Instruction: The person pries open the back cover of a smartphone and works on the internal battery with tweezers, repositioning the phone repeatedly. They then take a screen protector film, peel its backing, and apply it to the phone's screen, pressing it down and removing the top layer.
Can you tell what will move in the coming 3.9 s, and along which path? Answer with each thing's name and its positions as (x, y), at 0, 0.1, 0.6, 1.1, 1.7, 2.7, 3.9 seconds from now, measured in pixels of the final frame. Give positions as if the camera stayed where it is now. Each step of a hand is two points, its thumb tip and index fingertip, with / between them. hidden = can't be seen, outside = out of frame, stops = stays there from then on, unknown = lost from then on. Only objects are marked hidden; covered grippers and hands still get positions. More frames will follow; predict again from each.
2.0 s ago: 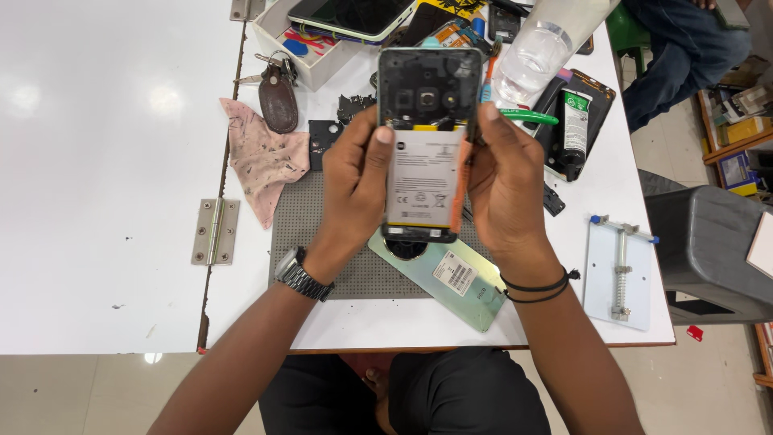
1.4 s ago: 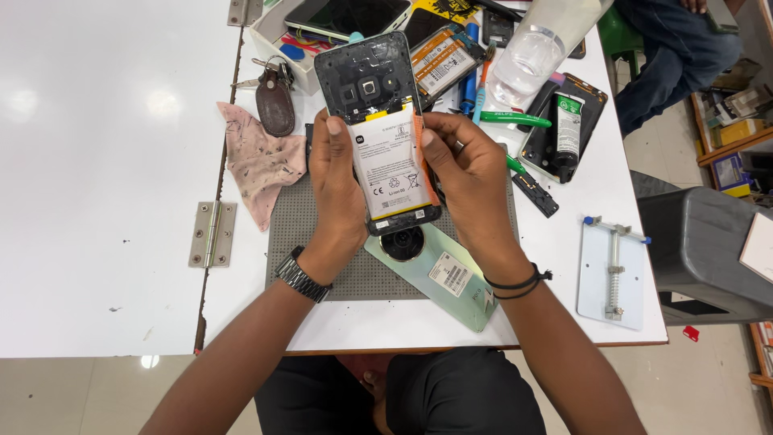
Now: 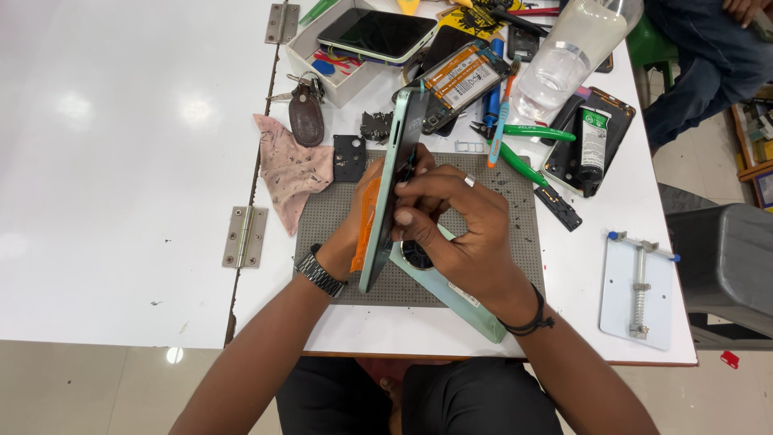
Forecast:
opened smartphone with exposed battery and printed screen film: (389, 187) (390, 192) (319, 123) (343, 124) (355, 128) (216, 124) (235, 127)
mint green phone back cover: (447, 288) (447, 288) (447, 288) (447, 288) (447, 288) (428, 297) (421, 242)
stacked smartphones with black screen and pale green edge: (377, 35) (377, 35) (377, 35) (377, 35) (377, 35) (377, 35) (328, 17)
left hand: (399, 147)/(421, 175) (398, 145)/(420, 176) (270, 117)/(311, 110) (270, 111)/(365, 78) (299, 130)/(380, 98) (254, 158)/(213, 169) (225, 166)/(213, 114)
right hand: (398, 219)/(402, 190) (403, 211)/(409, 187) (380, 214)/(388, 192) (415, 188)/(400, 181) (390, 206)/(418, 156) (386, 296)/(410, 222) (369, 45)/(371, 12)

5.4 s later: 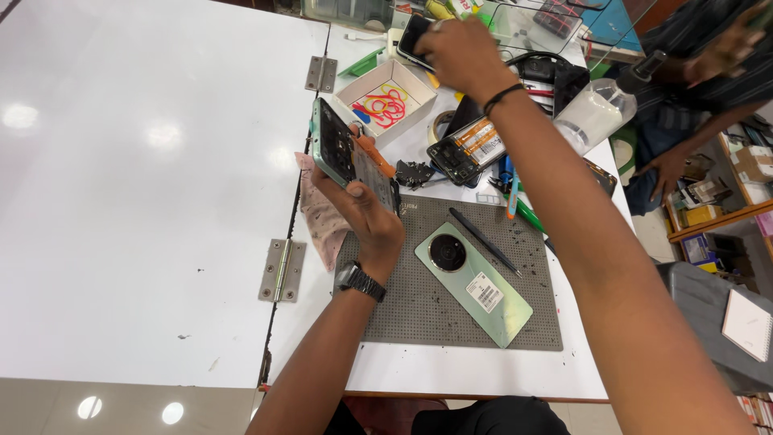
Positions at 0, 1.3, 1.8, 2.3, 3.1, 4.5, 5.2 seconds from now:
opened smartphone with exposed battery and printed screen film: (355, 160) (350, 158) (350, 153) (352, 152) (395, 169) (501, 232) outside
stacked smartphones with black screen and pale green edge: (429, 43) (449, 61) stops
red and yellow rubber bands: hidden hidden hidden (386, 99) (472, 189) (537, 201) outside
left hand: (354, 188)/(332, 144) (348, 189)/(335, 146) (350, 185)/(336, 144) (354, 183)/(340, 142) (408, 177)/(409, 141) (514, 264)/(528, 215) outside
right hand: (424, 57)/(408, 50) (385, 79)/(378, 77) (385, 95)/(366, 93) (382, 91)/(378, 86) (482, 185)/(483, 181) (558, 201)/(547, 208) outside

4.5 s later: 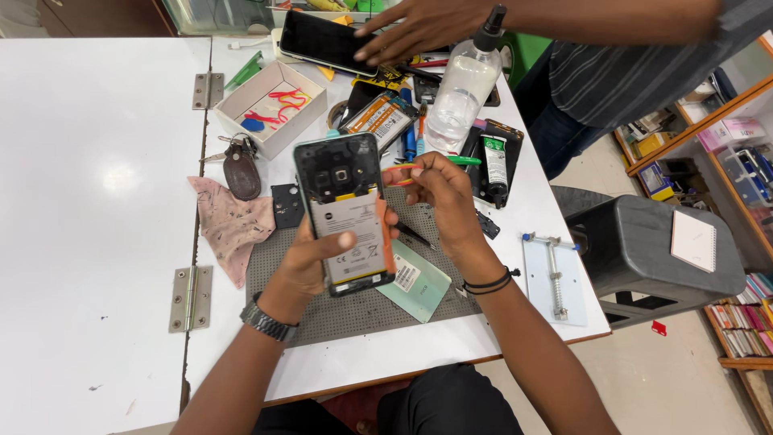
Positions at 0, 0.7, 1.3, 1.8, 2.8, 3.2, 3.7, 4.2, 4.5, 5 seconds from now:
opened smartphone with exposed battery and printed screen film: (345, 214) outside outside outside outside outside outside outside outside (492, 395)
red and yellow rubber bands: (402, 174) outside outside outside (646, 309) outside outside outside outside (523, 409)
left hand: (355, 242)/(378, 191) outside outside outside outside outside/(507, 409) outside outside/(495, 420) outside/(499, 393) (555, 423)/(513, 326)
right hand: (422, 170)/(414, 178) outside outside/(549, 429) outside (643, 314)/(662, 342) outside outside outside outside outside

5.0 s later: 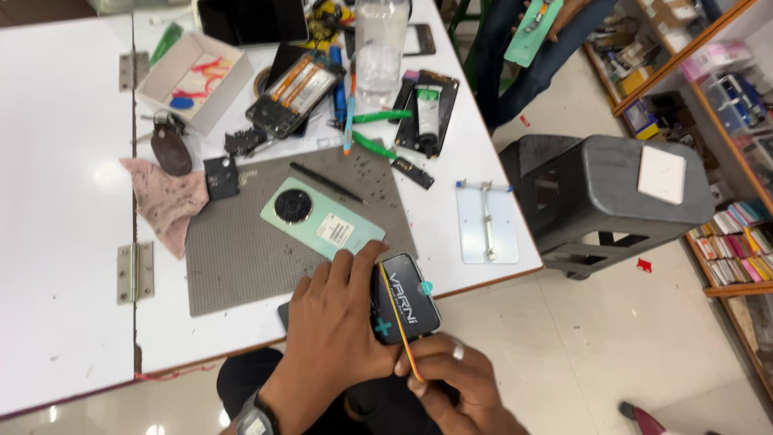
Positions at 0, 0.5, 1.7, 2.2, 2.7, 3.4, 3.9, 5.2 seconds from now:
opened smartphone with exposed battery and printed screen film: (362, 308) (377, 319) (379, 308) (374, 310) (363, 332) (382, 296) (375, 297) (412, 323)
red and yellow rubber bands: (400, 320) (412, 366) (458, 324) (462, 328) (424, 320) (378, 255) (370, 251) (414, 297)
left hand: (421, 328)/(382, 248) (420, 347)/(390, 271) (387, 324)/(423, 265) (385, 305)/(420, 271) (415, 368)/(393, 279) (381, 305)/(383, 250) (342, 270)/(373, 242) (392, 332)/(363, 266)
right hand: (415, 385)/(416, 378) (403, 432)/outside (450, 342)/(447, 293) (445, 338)/(453, 277) (467, 340)/(460, 268) (393, 328)/(394, 264) (399, 314)/(387, 270) (468, 344)/(422, 315)

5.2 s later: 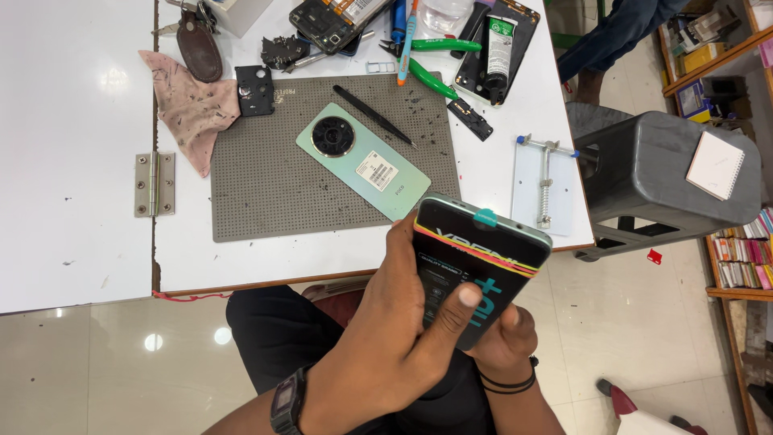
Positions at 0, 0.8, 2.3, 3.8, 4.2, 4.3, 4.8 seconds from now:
opened smartphone with exposed battery and printed screen film: (469, 278) (497, 280) (419, 70) (414, 97) (409, 102) (406, 102) (373, 89)
red and yellow rubber bands: (476, 250) (503, 260) (422, 12) (416, 42) (409, 48) (406, 49) (366, 34)
left hand: (471, 286)/(428, 204) (480, 308)/(427, 234) (412, 157)/(359, 8) (366, 75)/(370, 35) (358, 71)/(363, 48) (354, 68)/(363, 48) (324, 49)/(337, 43)
right hand: (517, 310)/(469, 271) (539, 308)/(500, 264) (473, 74)/(419, 58) (467, 96)/(403, 75) (461, 96)/(389, 79) (461, 97)/(385, 78) (458, 96)/(368, 95)

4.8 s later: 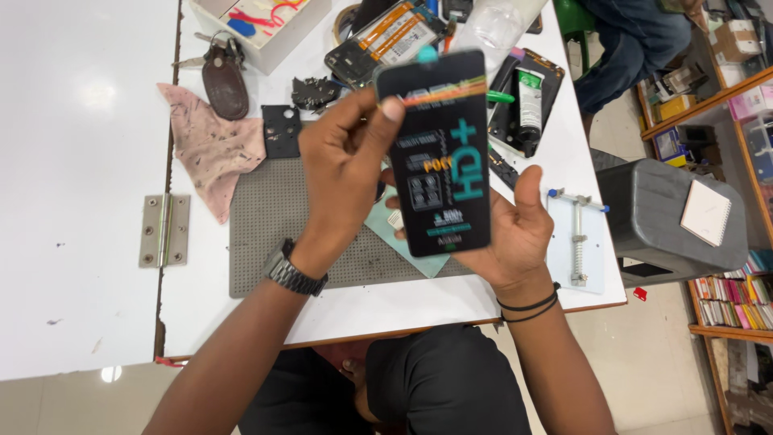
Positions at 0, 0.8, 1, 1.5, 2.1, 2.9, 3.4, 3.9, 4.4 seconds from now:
opened smartphone with exposed battery and printed screen film: (438, 153) (391, 142) (397, 147) (412, 158) (407, 158) (383, 143) (373, 136) (376, 138) (384, 142)
red and yellow rubber bands: (437, 94) (385, 75) (386, 81) hidden hidden (296, 111) (291, 117) (285, 123) (294, 123)
left hand: (393, 109)/(400, 100) (343, 82)/(356, 110) (345, 81)/(363, 107) (358, 99)/(381, 114) (352, 102)/(365, 114) (318, 99)/(319, 107) (292, 101)/(305, 112) (298, 110)/(305, 119) (310, 109)/(304, 101)
right hand: (540, 168)/(425, 157) (452, 243)/(411, 186) (458, 258)/(419, 195) (458, 263)/(435, 191) (460, 256)/(432, 203) (473, 198)/(452, 191) (421, 232)/(422, 190) (419, 233)/(421, 200) (420, 228)/(426, 198)

